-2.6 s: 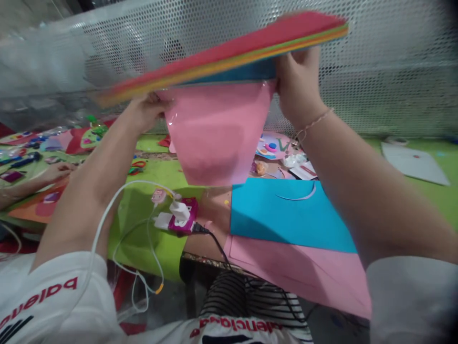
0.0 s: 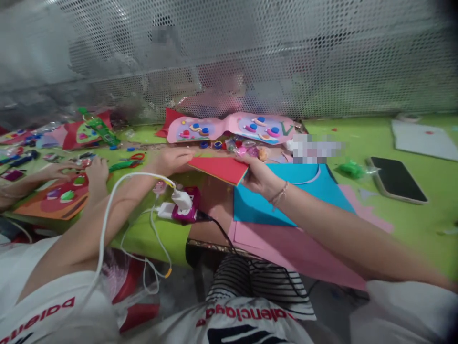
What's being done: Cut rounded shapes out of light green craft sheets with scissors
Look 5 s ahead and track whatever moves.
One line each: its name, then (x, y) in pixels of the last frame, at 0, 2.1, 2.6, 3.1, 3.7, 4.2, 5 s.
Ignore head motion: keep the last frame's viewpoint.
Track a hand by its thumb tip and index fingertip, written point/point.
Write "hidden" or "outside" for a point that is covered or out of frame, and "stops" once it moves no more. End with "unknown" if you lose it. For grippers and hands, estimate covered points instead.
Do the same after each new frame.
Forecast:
pack of colored craft sheets in a clear sleeve: (208, 167) (180, 176) stops
left hand: (190, 166)/(191, 163) (212, 168)/(200, 175) (224, 163)/(215, 171) unknown
right hand: (237, 157)/(232, 156) (221, 156)/(220, 157) (212, 156)/(210, 155) (216, 159)/(214, 157) (234, 203)/(220, 188) stops

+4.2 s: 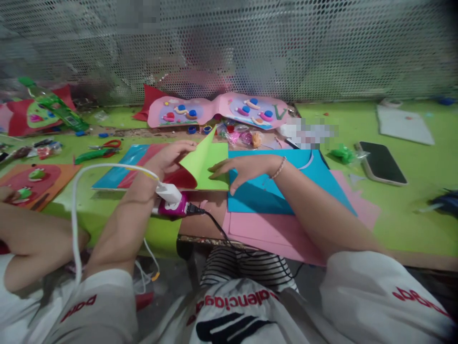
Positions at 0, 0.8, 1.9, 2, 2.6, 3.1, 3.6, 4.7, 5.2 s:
pack of colored craft sheets in a clear sleeve: (161, 166) (161, 167) (159, 168) (158, 167) (163, 168) (167, 168) (174, 168) (156, 165) (161, 163)
light green craft sheet: (213, 167) (213, 167) (212, 165) (215, 164) (257, 169) (324, 192) (333, 187) stops
right hand: (229, 198)/(209, 179) (230, 195)/(210, 178) (218, 172)/(218, 174) (221, 171)/(224, 178) (333, 188)/(328, 190) (311, 187)/(299, 184) (222, 162)/(221, 164) (196, 158)/(197, 155) unknown

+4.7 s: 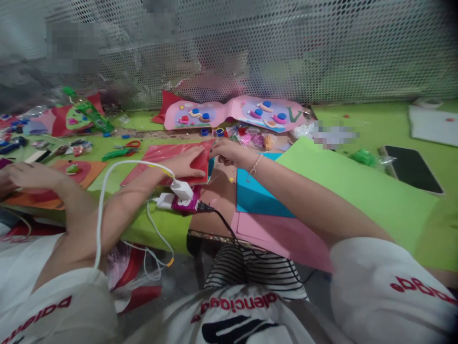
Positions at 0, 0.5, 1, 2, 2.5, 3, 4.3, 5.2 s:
left hand: (207, 173)/(206, 149) (213, 177)/(210, 158) (209, 166)/(216, 158) (209, 171)/(206, 173) (209, 161)/(210, 170) (204, 152)/(209, 169) (208, 154)/(215, 167) (209, 156)/(216, 164)

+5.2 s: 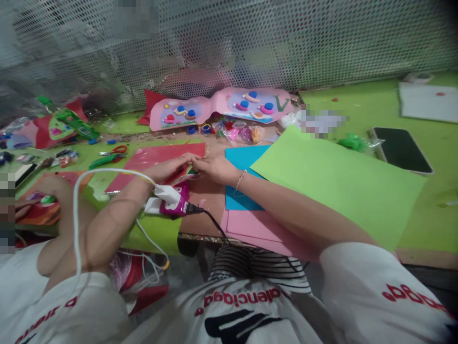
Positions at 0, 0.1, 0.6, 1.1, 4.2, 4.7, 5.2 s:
pale blue craft sheet: hidden hidden (201, 162) (199, 170) hidden hidden (313, 195)
left hand: (193, 156)/(202, 163) (195, 161)/(201, 163) (197, 162)/(199, 165) (203, 162)/(204, 168) (194, 172)/(197, 172) (191, 167)/(198, 170) (189, 160)/(200, 165)
right hand: (197, 171)/(196, 170) (196, 170)/(196, 170) (200, 170)/(194, 167) (217, 167)/(204, 164) unknown

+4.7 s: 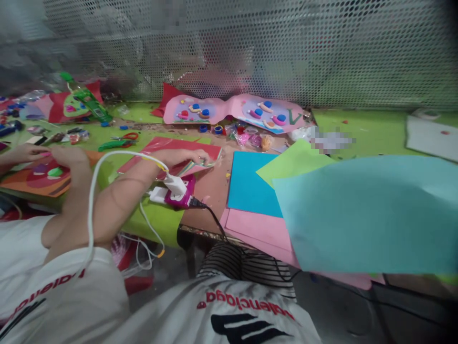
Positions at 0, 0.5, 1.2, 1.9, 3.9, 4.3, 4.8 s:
pale blue craft sheet: hidden (318, 206) (312, 197) stops
left hand: (202, 163)/(207, 167) (201, 156)/(210, 162) (153, 178)/(158, 167) (205, 169)/(193, 169) (207, 176)/(195, 177) stops

